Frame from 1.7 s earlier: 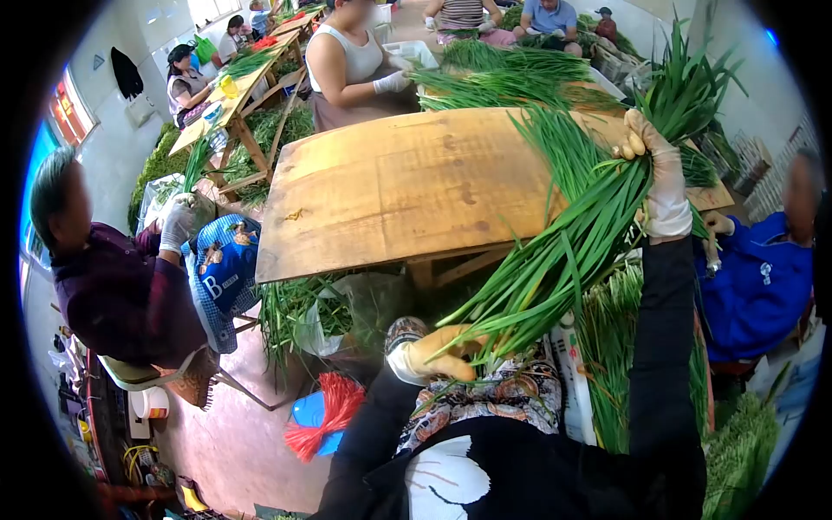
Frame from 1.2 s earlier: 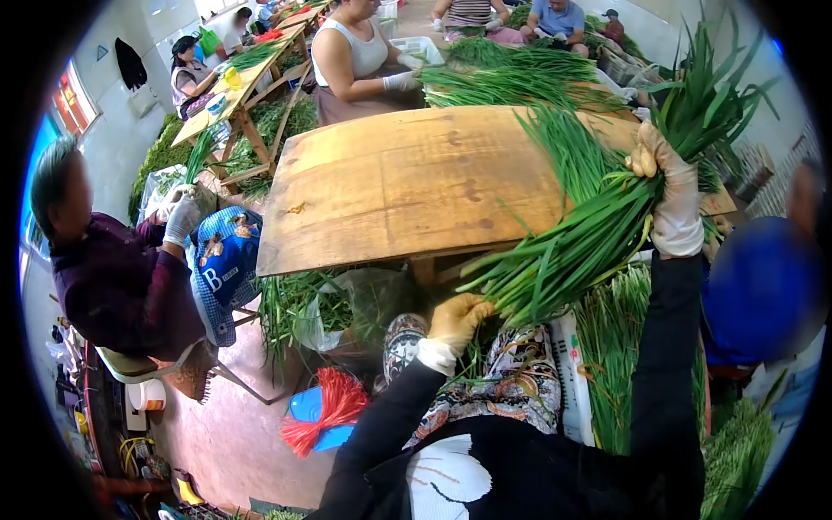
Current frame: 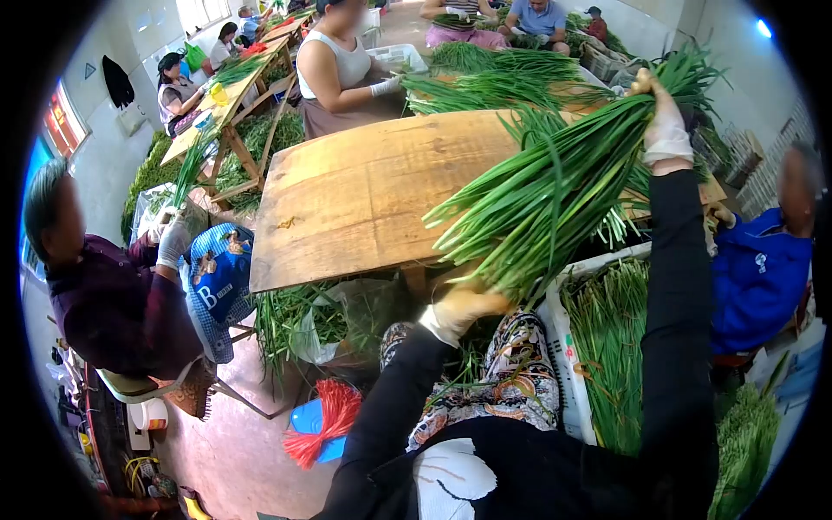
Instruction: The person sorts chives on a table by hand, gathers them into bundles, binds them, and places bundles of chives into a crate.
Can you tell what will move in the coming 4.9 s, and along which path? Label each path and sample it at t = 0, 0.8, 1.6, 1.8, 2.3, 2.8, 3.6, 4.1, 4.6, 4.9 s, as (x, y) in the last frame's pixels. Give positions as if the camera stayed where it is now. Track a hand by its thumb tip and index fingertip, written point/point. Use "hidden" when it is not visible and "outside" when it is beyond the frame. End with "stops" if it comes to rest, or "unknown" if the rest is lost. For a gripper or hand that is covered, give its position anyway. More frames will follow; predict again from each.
bunch of green chives: (578, 162) (579, 158) (592, 160) (585, 161) (604, 150) (594, 160) (576, 159) (586, 162) (616, 146) (639, 151)
single chive stalk: hidden hidden hidden hidden hidden hidden hidden hidden (447, 282) (421, 293)
left hand: (475, 303)/(494, 253) (474, 280)/(482, 252) (504, 260)/(502, 247) (476, 267)/(490, 245) (430, 327)/(415, 305) (511, 268)/(505, 259) (461, 282)/(465, 277) (492, 301)/(499, 279) (428, 309)/(431, 311) (404, 341)/(425, 328)
right hand: (654, 70)/(646, 73) (637, 55)/(624, 52) (629, 57)/(615, 53) (633, 59)/(621, 53) (670, 59)/(659, 57) (647, 58)/(633, 52) (630, 58)/(617, 52) (627, 61)/(619, 60) (681, 61)/(670, 60) (715, 71)/(703, 63)

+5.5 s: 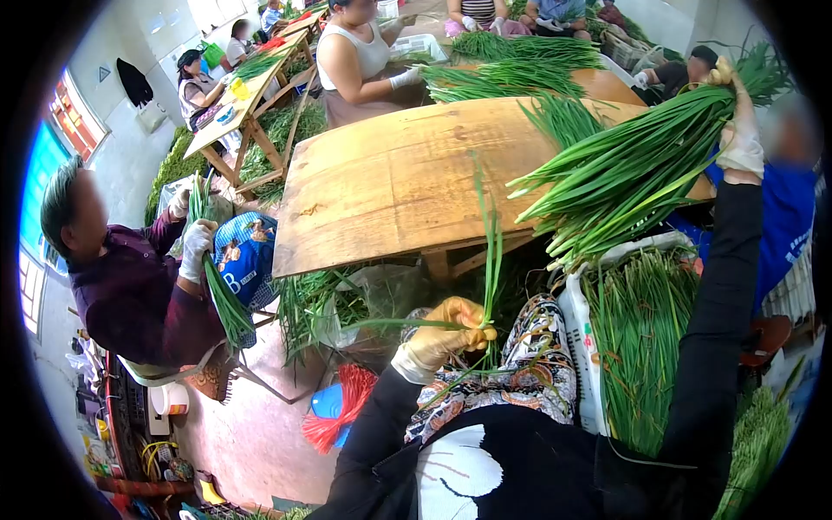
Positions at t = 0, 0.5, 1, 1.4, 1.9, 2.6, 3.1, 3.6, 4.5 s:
bunch of green chives: (650, 149) (654, 148) (648, 159) (627, 136) (614, 141) (610, 139) (614, 133) (598, 143) (593, 149)
single chive stalk: (490, 286) (489, 295) (482, 330) hidden hidden hidden hidden hidden hidden
left hand: (475, 334)/(474, 315) (456, 326)/(475, 327) (457, 338)/(470, 342) (516, 297)/(493, 242) (486, 245)/(487, 237) (517, 244)/(514, 223) (486, 285)/(483, 268) (521, 248)/(522, 242) (518, 249)/(517, 250)
right hand: (726, 65)/(721, 71) (735, 66)/(719, 58) (729, 68)/(713, 63) (698, 45)/(683, 41) (667, 40)/(651, 33) (661, 35)/(645, 28) (675, 35)/(660, 29) (646, 40)/(632, 39) (627, 44)/(613, 39)

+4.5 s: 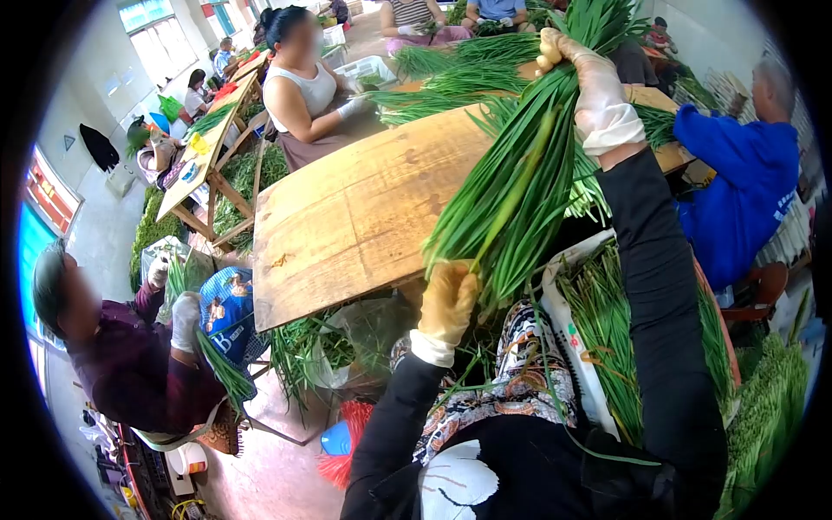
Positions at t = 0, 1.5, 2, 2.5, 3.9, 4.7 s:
bunch of green chives: (533, 156) (306, 183) (255, 176) (285, 218) (303, 254) (321, 267)
left hand: (475, 273)/(475, 275) (232, 149)/(241, 125) (124, 199)/(138, 172) (160, 220)/(170, 202) (177, 240)/(185, 227) (200, 246)/(207, 234)
right hand: (551, 35)/(536, 32) (474, 316)/(459, 294) (480, 326)/(484, 294) (504, 247)/(506, 243) (469, 294)/(462, 256) (475, 300)/(466, 260)

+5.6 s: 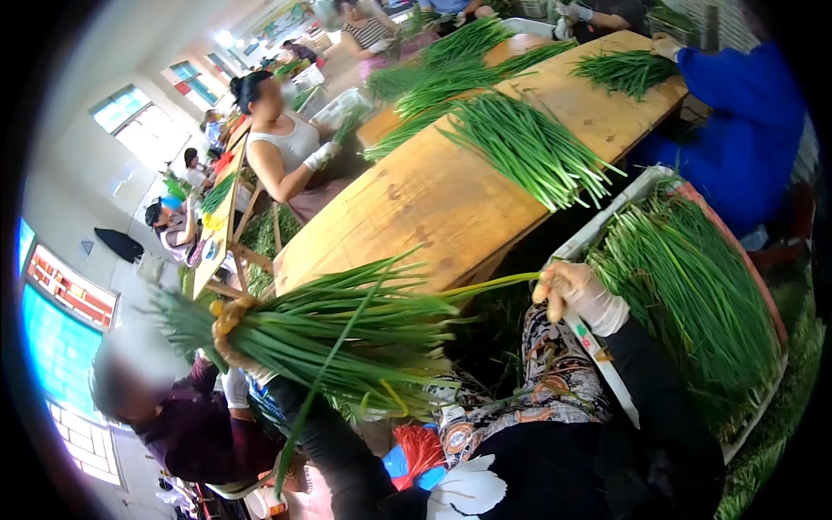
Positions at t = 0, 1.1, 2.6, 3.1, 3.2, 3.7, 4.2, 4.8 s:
bunch of green chives: (318, 335) (283, 350) (317, 294) (319, 297) (325, 299) (332, 294) (302, 291) (292, 291)
left hand: (226, 333)/(229, 325) (186, 348)/(194, 337) (222, 277)/(231, 272) (232, 268)/(240, 256) (238, 264)/(245, 251) (241, 261)/(248, 255) (204, 271)/(211, 266) (195, 274)/(204, 271)
right hand: (544, 284)/(534, 290) (546, 296)/(534, 309) (483, 341)/(481, 305) (486, 322)/(494, 343) (494, 311)/(500, 340) (461, 328)/(468, 293) (520, 349)/(527, 343) (515, 348)/(517, 340)

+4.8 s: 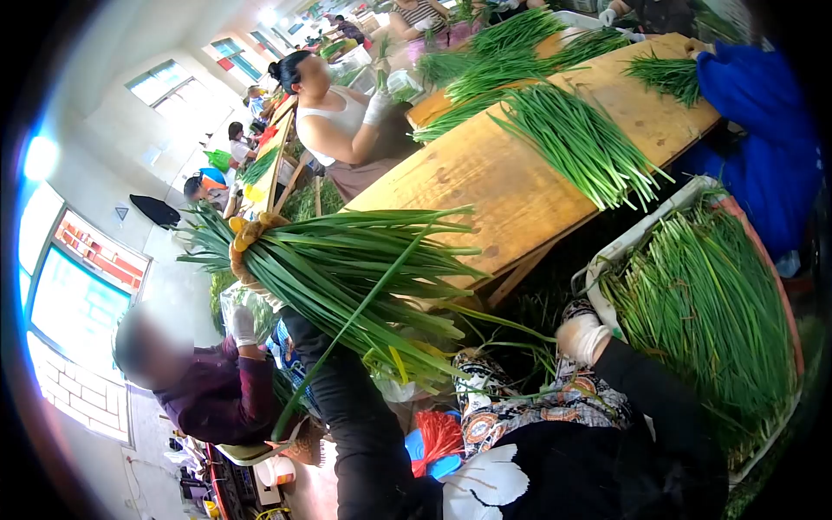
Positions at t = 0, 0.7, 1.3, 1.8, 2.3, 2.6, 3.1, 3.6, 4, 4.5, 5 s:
bunch of green chives: (331, 270) (328, 267) (348, 250) (347, 249) (324, 265) (338, 289) (320, 316) (345, 323) (349, 316) (328, 323) (333, 320)
left hand: (231, 247)/(241, 244) (234, 247)/(244, 240) (287, 209)/(295, 193) (286, 212)/(289, 198) (239, 244)/(250, 237) (241, 270)/(246, 252) (225, 299)/(220, 286) (242, 303)/(236, 285) (258, 307)/(250, 281) (239, 311)/(235, 294) (251, 294)/(253, 268)
right hand: (548, 345)/(549, 338) (538, 356)/(529, 328) (558, 266)/(544, 275) (546, 340)/(537, 317) (545, 354)/(550, 346) (518, 269)/(506, 235) (534, 307)/(519, 298) (458, 312)/(447, 285) (470, 285)/(470, 271) (577, 321)/(565, 314) (473, 286)/(467, 273)

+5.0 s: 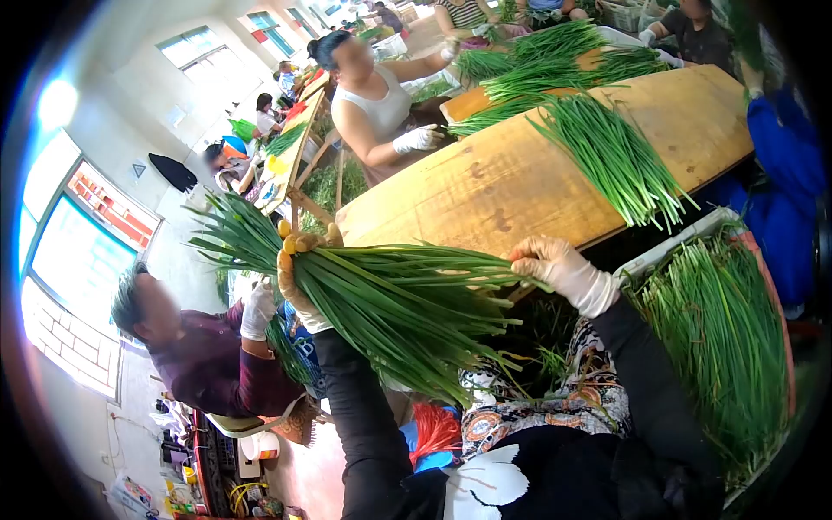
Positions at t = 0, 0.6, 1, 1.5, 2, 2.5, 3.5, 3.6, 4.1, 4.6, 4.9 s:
bunch of green chives: (364, 296) (372, 306) (373, 303) (352, 294) (351, 297) (366, 296) (363, 308) (368, 304) (376, 300) (374, 307) (375, 314)
left hand: (280, 259)/(287, 232) (278, 280)/(287, 265) (281, 285)/(282, 262) (243, 277)/(256, 260) (261, 278)/(265, 271) (270, 278)/(270, 261) (290, 280)/(287, 250) (294, 278)/(293, 247) (308, 271)/(306, 241) (301, 285)/(295, 254) (293, 298)/(284, 269)
right hand: (510, 279)/(504, 266) (505, 339)/(502, 304) (522, 313)/(511, 311) (508, 372)/(488, 316) (605, 350)/(580, 344) (472, 313)/(466, 295) (538, 268)/(518, 258) (497, 288)/(487, 253) (504, 275)/(499, 274) (521, 260)/(515, 265) (507, 312)/(504, 295)

